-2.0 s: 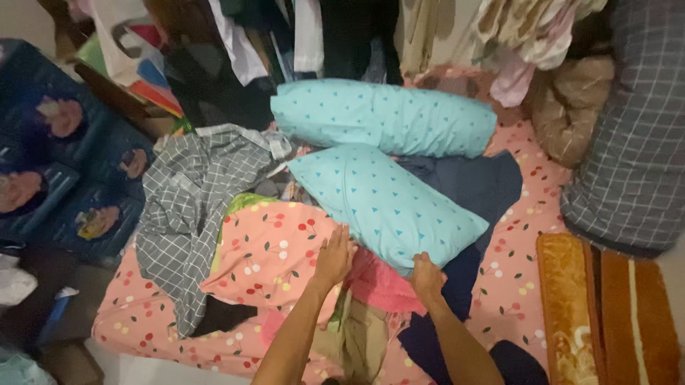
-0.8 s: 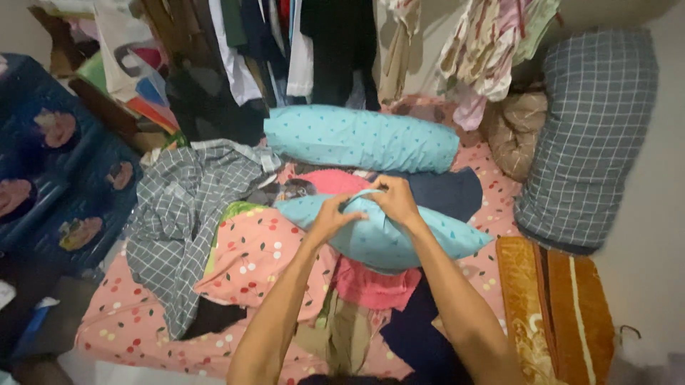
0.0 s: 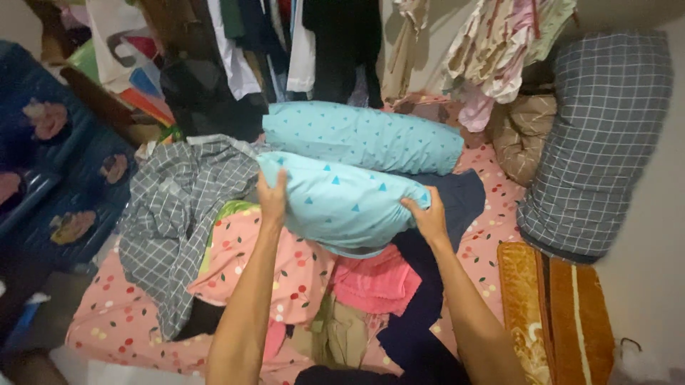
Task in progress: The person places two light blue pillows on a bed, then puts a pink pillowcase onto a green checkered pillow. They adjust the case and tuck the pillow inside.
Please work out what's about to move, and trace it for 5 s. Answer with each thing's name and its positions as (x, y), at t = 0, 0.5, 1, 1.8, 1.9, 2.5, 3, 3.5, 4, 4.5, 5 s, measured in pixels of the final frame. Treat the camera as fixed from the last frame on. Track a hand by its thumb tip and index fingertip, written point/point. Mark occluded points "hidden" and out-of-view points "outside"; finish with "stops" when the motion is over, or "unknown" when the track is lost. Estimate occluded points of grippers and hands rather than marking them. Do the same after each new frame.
light blue pillow with triangles: (342, 204) (348, 207) (307, 220) (258, 224) (252, 220) (282, 246) (285, 246) (296, 255) (285, 260) (275, 241) (270, 256)
left hand: (285, 171)/(278, 165) (249, 156)/(262, 167) (376, 230)/(366, 177) (232, 195)/(231, 195) (215, 189)/(215, 188) (243, 261)/(242, 224) (220, 248)/(204, 224) (200, 231)/(201, 232) (243, 265)/(248, 252) (222, 230)/(219, 232) (227, 249)/(186, 287)
right hand: (400, 200)/(416, 189) (419, 175)/(432, 180) (400, 202)/(397, 180) (330, 217)/(331, 217) (330, 207)/(330, 208) (285, 236)/(289, 238) (348, 279)/(355, 243) (388, 278)/(401, 270) (390, 269)/(390, 265) (387, 240)/(390, 241) (370, 252)/(376, 252)

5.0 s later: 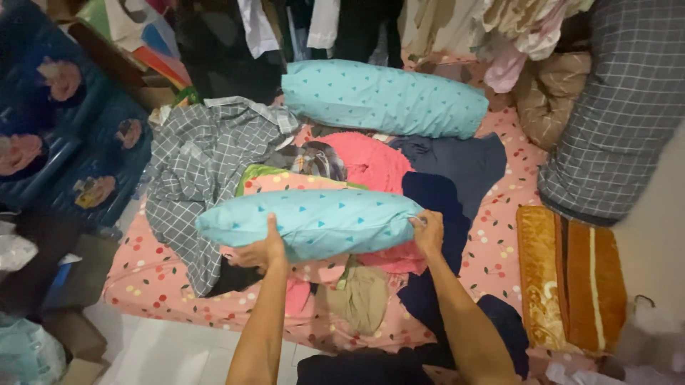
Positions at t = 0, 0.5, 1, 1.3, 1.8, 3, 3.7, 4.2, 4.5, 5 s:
light blue pillow with triangles: (312, 222) (310, 240) (310, 247) (312, 228) (365, 177) (582, 208) (676, 208) (683, 240) (667, 248) (605, 240)
left hand: (271, 215)/(233, 251) (241, 241)/(240, 258) (248, 247)/(239, 266) (250, 212)/(242, 226) (305, 163)/(295, 175) (572, 152)/(553, 151) (675, 125)/(647, 127) outside/(680, 133) (672, 149)/(655, 152) (633, 158)/(618, 158)
right hand: (410, 220)/(417, 220) (400, 236)/(414, 245) (388, 243)/(404, 254) (400, 232)/(419, 242) (476, 217)/(477, 222) outside outside outside outside (678, 302)/(657, 309)

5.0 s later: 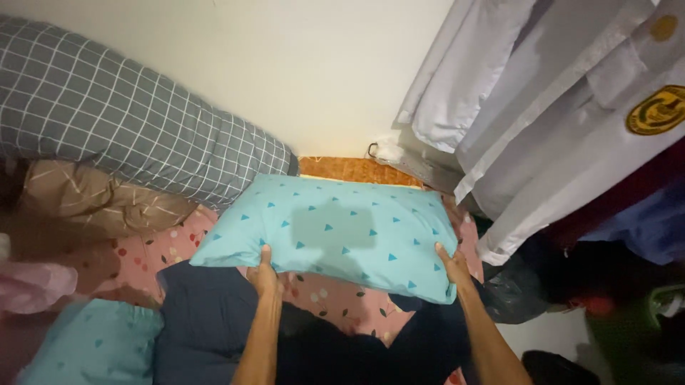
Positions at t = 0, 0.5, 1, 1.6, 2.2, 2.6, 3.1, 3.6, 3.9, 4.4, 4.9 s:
light blue pillow with triangles: (334, 233) (352, 217) (360, 196) (362, 201) (357, 200) stops
long light blue bolster pillow: (94, 348) (94, 348) (94, 348) (94, 348) (94, 348) (94, 348) (94, 348) (94, 348) (94, 348) (94, 348) outside
left hand: (266, 246)/(259, 251) (296, 231)/(284, 247) (301, 209)/(296, 220) (300, 234)/(291, 210) (303, 248)/(283, 223) (322, 239)/(314, 215) (291, 283)/(277, 261) outside outside outside outside
right hand: (435, 244)/(437, 255) (425, 246)/(449, 242) (423, 245)/(447, 244) (435, 239)/(457, 220) (435, 238)/(458, 222) (424, 233)/(427, 208) (375, 253)/(370, 231) (322, 323)/(311, 306) (269, 383)/(254, 372) outside outside

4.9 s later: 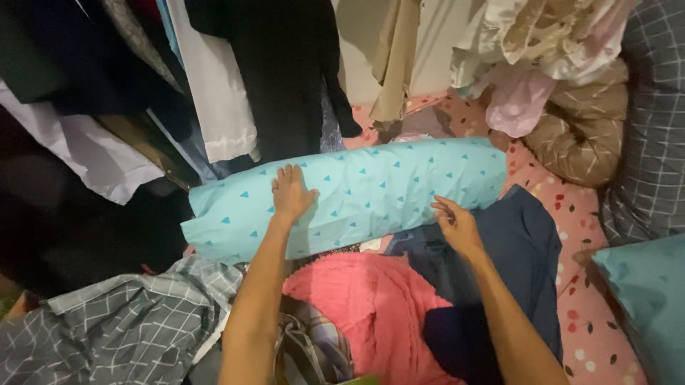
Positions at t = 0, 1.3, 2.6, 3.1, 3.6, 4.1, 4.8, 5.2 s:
long light blue bolster pillow: (348, 198) (365, 218) (620, 304) (665, 348) (661, 352) outside outside outside
left hand: (316, 192)/(296, 167) (312, 256)/(292, 222) (522, 261)/(528, 265) (540, 311)/(544, 263) (522, 295)/(535, 278) (597, 293)/(592, 299) outside outside
right hand: (439, 216)/(434, 198) (382, 223)/(373, 180) outside outside outside outside outside outside

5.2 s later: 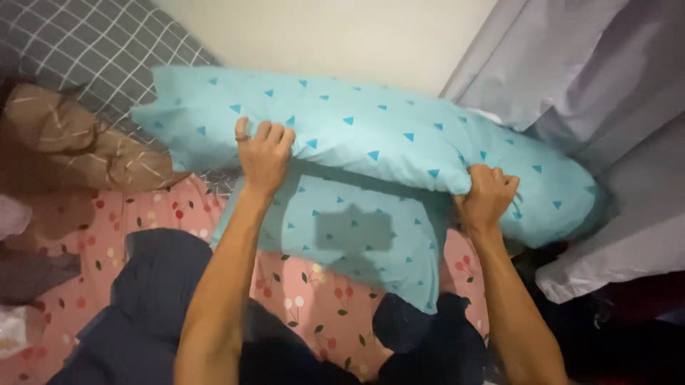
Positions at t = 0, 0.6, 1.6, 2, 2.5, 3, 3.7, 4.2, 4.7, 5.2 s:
long light blue bolster pillow: (369, 137) (361, 126) (396, 188) stops
left hand: (287, 130)/(287, 142) (285, 157)/(288, 129) (259, 308)/(242, 270) outside/(218, 359) outside outside outside unknown
right hand: (466, 181)/(466, 174) (436, 194)/(441, 182) (373, 274)/(372, 238) (381, 354)/(374, 313) outside/(389, 357) outside outside outside outside outside

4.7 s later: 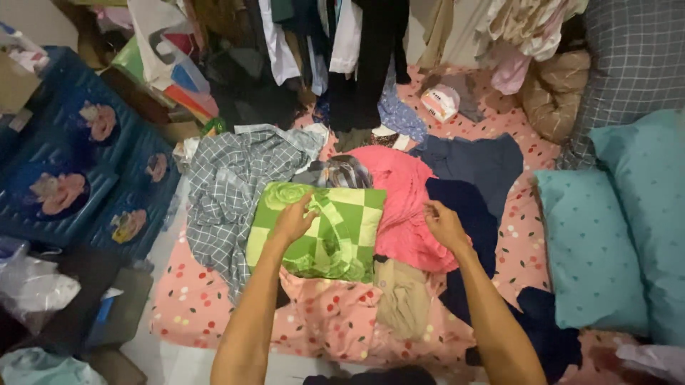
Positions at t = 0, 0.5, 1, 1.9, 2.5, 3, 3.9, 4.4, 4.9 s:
green checkered pillow: (318, 231) (318, 231) (318, 231) (318, 231) (318, 231) (318, 231) (314, 218) (321, 216) (360, 240)
left hand: (314, 214)/(311, 193) (290, 206)/(289, 188) (302, 193)/(298, 176) (259, 179)/(257, 167) (264, 190)/(263, 180) (282, 230)/(282, 221) (276, 220)/(277, 223) (319, 205)/(317, 206) (381, 205)/(381, 209)
right hand: (428, 217)/(424, 203) (395, 223)/(394, 210) (403, 201)/(399, 190) (358, 183)/(355, 173) (358, 203)/(358, 195) (363, 232)/(363, 222) (370, 241)/(369, 229) (361, 230)/(361, 220) (374, 239)/(388, 230)

